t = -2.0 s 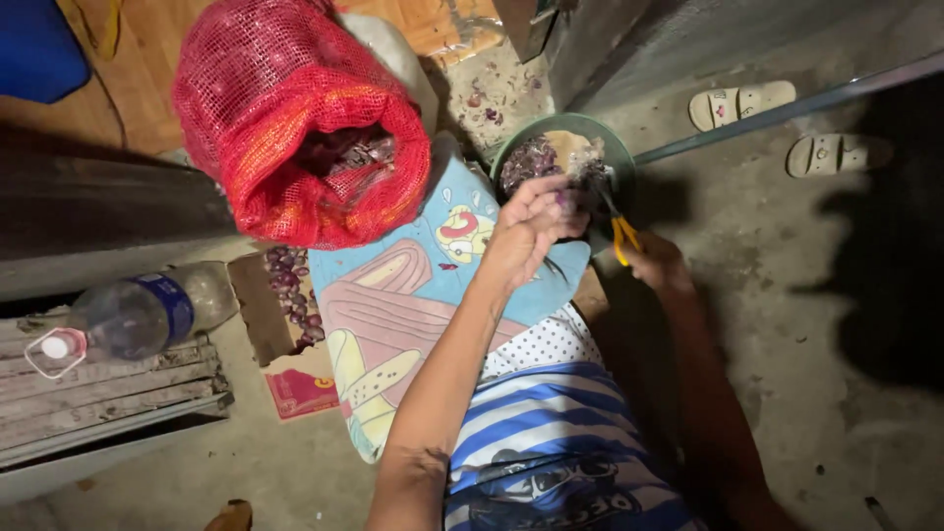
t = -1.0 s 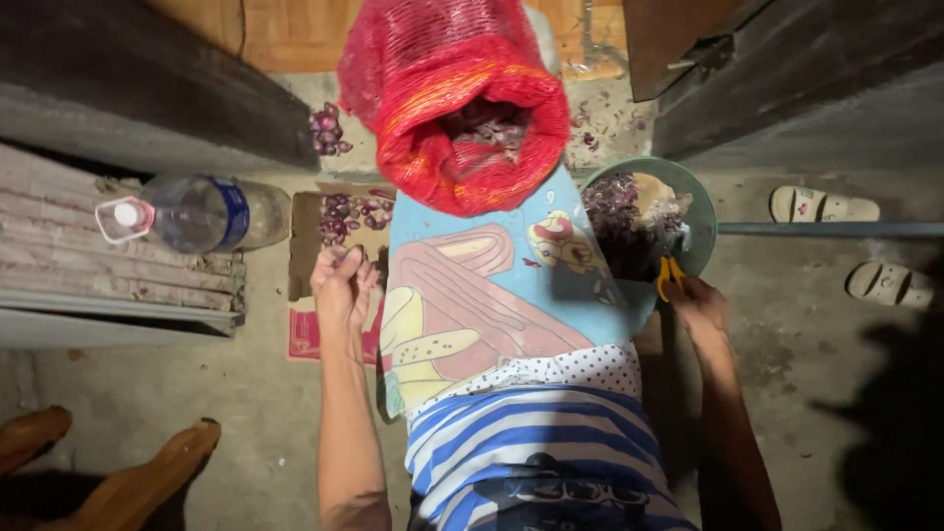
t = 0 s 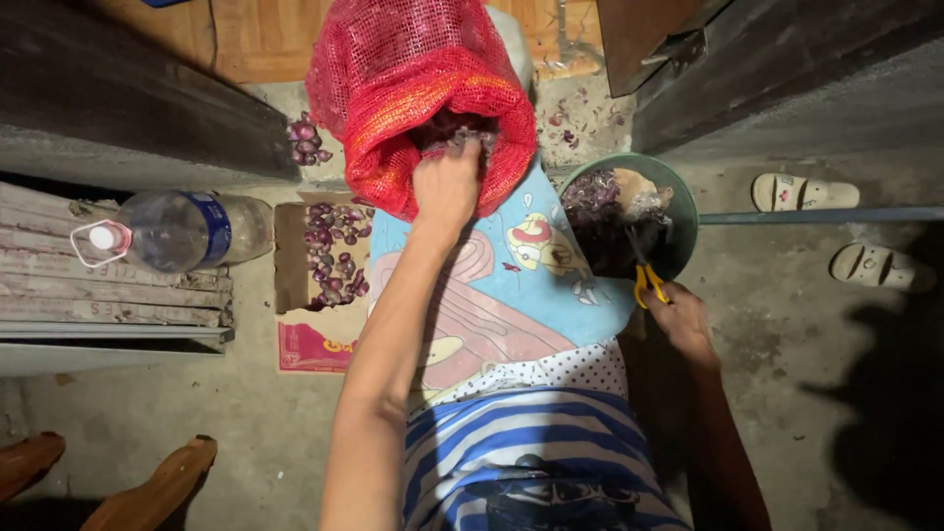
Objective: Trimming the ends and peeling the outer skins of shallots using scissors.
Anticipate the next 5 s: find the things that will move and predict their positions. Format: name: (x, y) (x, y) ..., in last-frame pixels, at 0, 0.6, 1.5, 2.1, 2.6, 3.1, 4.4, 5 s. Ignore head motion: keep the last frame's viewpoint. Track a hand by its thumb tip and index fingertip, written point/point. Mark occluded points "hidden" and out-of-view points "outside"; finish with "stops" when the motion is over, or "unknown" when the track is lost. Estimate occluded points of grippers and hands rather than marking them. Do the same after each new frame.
yellow-handled scissors: (643, 271) (647, 268) (642, 289) (666, 300) (663, 308) (687, 296) (669, 304) (673, 308)
small purple shallot: hidden hidden (616, 237) (670, 264) (649, 262) (646, 248) stops
left hand: (466, 163)/(468, 155) (472, 156)/(470, 148) (623, 251)/(619, 214) (675, 282)/(682, 246) (657, 283)/(665, 251) (640, 251)/(656, 230) (633, 246)/(651, 237) (638, 242)/(654, 245)
right hand: (645, 293)/(653, 302) (648, 292)/(654, 295) (646, 330)/(652, 307) (653, 341)/(655, 333) (664, 344)/(665, 363) (700, 326)/(691, 341) (664, 339)/(685, 319) (670, 342)/(668, 341)

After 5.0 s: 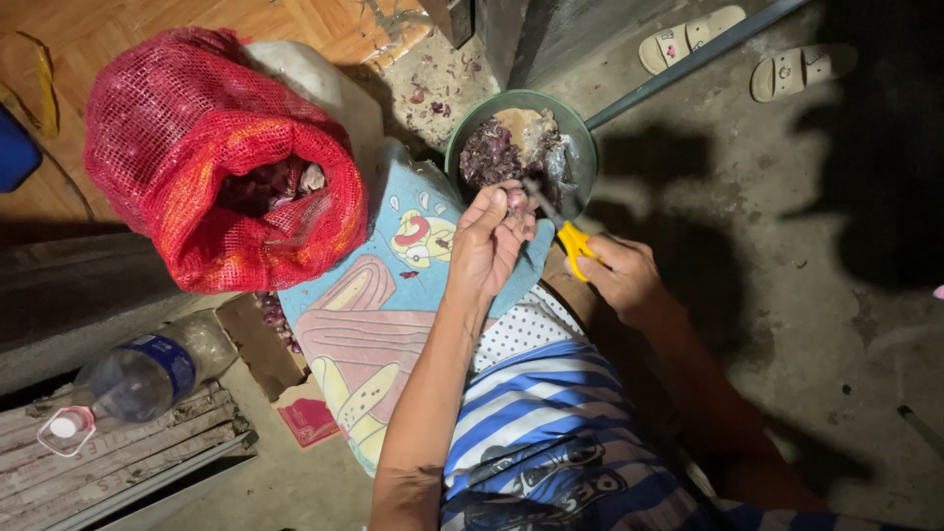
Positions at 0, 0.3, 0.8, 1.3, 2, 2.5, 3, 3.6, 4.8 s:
left hand: (497, 192)/(514, 186) (492, 192)/(503, 195) (511, 208)/(510, 177) (512, 209)/(504, 183) stops
right hand: (575, 267)/(578, 264) (573, 276)/(596, 263) (584, 257)/(595, 258) (587, 268)/(612, 263) (583, 263)/(581, 276) (576, 270)/(593, 266) stops

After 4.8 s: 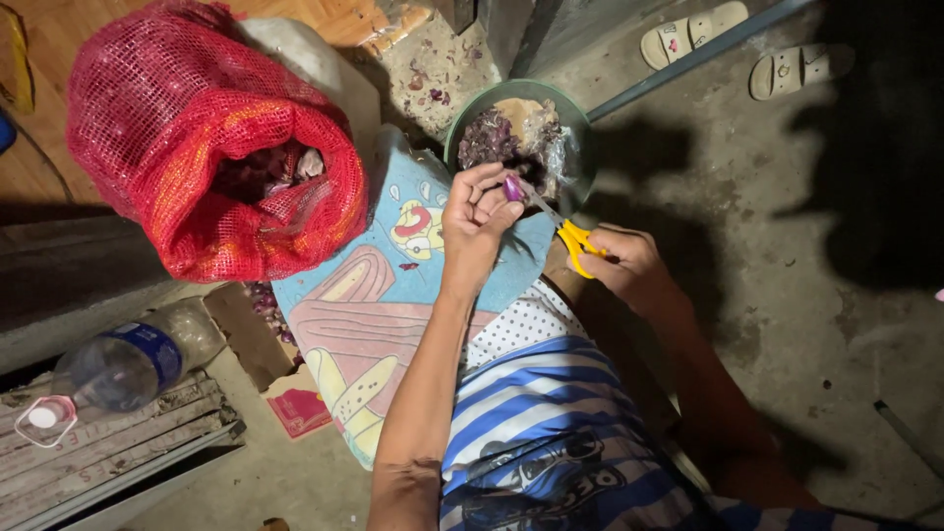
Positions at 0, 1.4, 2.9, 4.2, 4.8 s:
yellow-handled scissors: (566, 230) (557, 207) (580, 187) (530, 232) (505, 237)
small purple shallot: hidden hidden hidden (364, 207) (449, 204)
left hand: (518, 207)/(499, 169) (315, 317)/(305, 306) (402, 191)/(399, 180) (358, 217)/(353, 187) (446, 220)/(437, 203)
right hand: (580, 261)/(598, 264) (556, 229)/(560, 223) (581, 213)/(592, 207) (547, 248)/(558, 238) (521, 276)/(533, 263)

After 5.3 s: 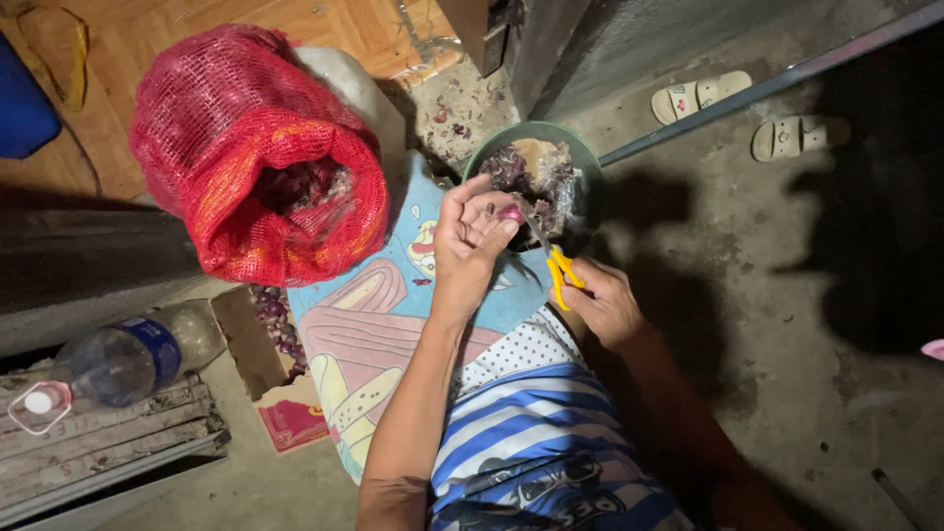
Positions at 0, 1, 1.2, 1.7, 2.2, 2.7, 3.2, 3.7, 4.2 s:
yellow-handled scissors: (553, 257) (594, 256) (576, 259) (581, 258) (603, 249) (570, 234) (480, 234) (185, 119) (236, 67)
red mesh sack of shallots: (260, 156) (260, 156) (260, 156) (260, 156) (260, 156) (260, 156) (261, 181) (248, 172) (258, 155)
small purple shallot: (509, 214) (524, 222) (531, 221) (545, 226) (532, 235) hidden hidden hidden hidden
left hand: (515, 224)/(490, 179) (518, 225)/(506, 209) (529, 233)/(521, 212) (547, 239)/(525, 202) (535, 236)/(531, 212) (273, 356)/(246, 350) (318, 241)/(286, 214) (248, 212)/(181, 159) (216, 166)/(162, 125)
right hand: (560, 292)/(559, 277) (600, 290)/(614, 289) (588, 296)/(606, 286) (592, 294)/(590, 275) (607, 267)/(600, 279) (577, 254)/(589, 250) (485, 245)/(469, 222) (236, 149)/(207, 89) (264, 92)/(242, 40)

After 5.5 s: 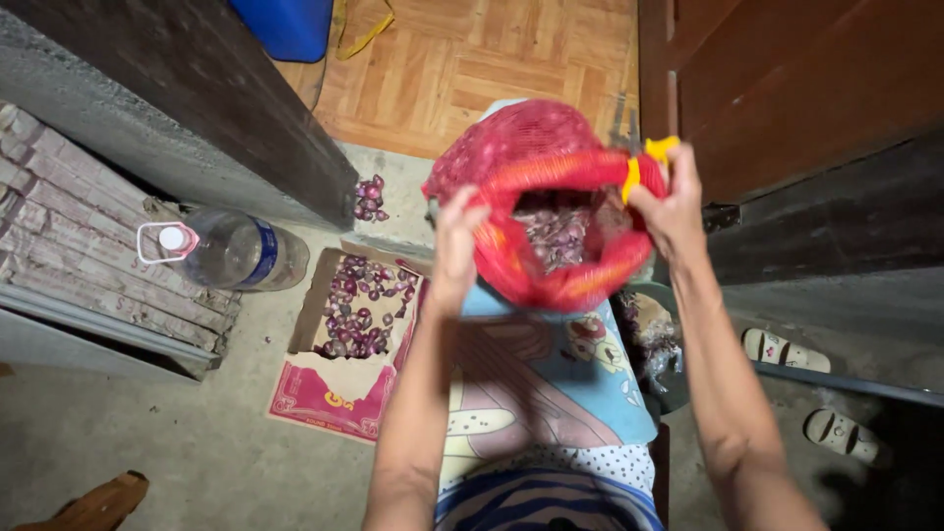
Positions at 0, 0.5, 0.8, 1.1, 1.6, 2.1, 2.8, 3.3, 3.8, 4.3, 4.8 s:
yellow-handled scissors: (643, 165) (572, 166) (559, 177) (541, 155) (592, 73) (520, 184) (560, 165) (562, 241) (580, 127) (561, 118) (568, 139)
red mesh sack of shallots: (541, 207) (513, 195) (516, 193) (514, 193) (527, 184) (516, 171) (511, 182) (509, 182) (530, 148) (512, 154) (507, 166)
left hand: (482, 209)/(481, 186) (427, 131)/(454, 135) (435, 137)/(467, 138) (437, 156)/(464, 150) (502, 189)/(490, 173) (481, 211)/(475, 161) (457, 231)/(457, 168) (465, 196)/(434, 137) (457, 172)/(456, 100) (514, 176)/(521, 143) (484, 179)/(485, 146)
right hand: (631, 184)/(651, 153) (581, 190)/(606, 151) (572, 183)/(598, 157) (548, 174)/(568, 137) (591, 108)/(603, 80) (536, 201)/(556, 178) (564, 198)/(574, 178) (579, 263)/(576, 229) (578, 155)/(597, 123) (559, 153)/(577, 119) (568, 171)/(584, 142)

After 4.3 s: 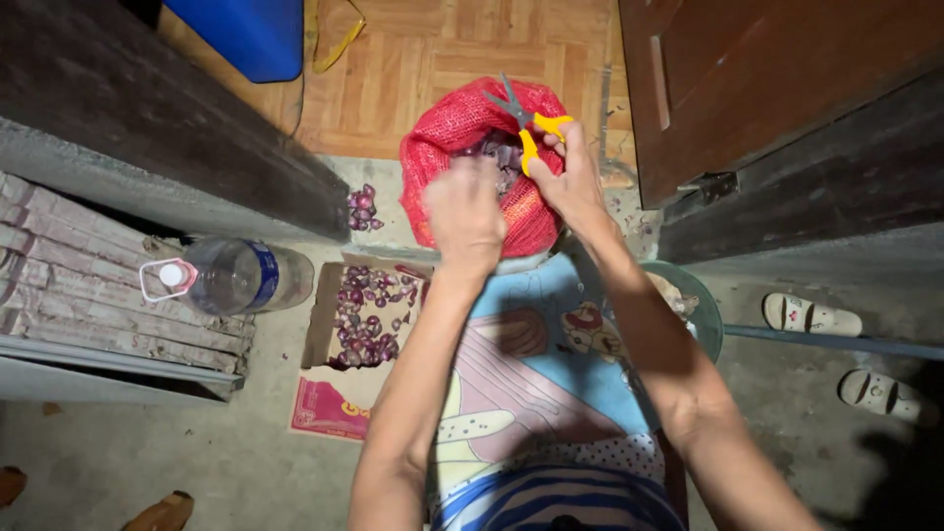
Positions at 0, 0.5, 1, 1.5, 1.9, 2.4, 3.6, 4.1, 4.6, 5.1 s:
yellow-handled scissors: (528, 125) (538, 147) (567, 173) (656, 317) (704, 353) (707, 390) (731, 423) (730, 433) (719, 410) (720, 398)
large purple shallot: hidden hidden (498, 219) (611, 269) (685, 311) (714, 343) (730, 372) (734, 363) (724, 374) (695, 350)
left hand: (485, 192)/(486, 159) (459, 194)/(456, 161) (499, 232)/(492, 192) (615, 292)/(613, 245) (683, 336)/(693, 302) (710, 368)/(718, 320) (720, 394)/(744, 344) (722, 357)/(725, 334) (717, 370)/(731, 357) (699, 352)/(706, 340)
right hand: (531, 162)/(545, 125) (541, 180)/(556, 147) (568, 209)/(577, 180) (655, 353)/(684, 329) (698, 393)/(712, 373) (703, 424)/(691, 430) (723, 453)/(726, 444) (715, 465)/(748, 438) (715, 441)/(711, 425) (725, 431)/(709, 427)

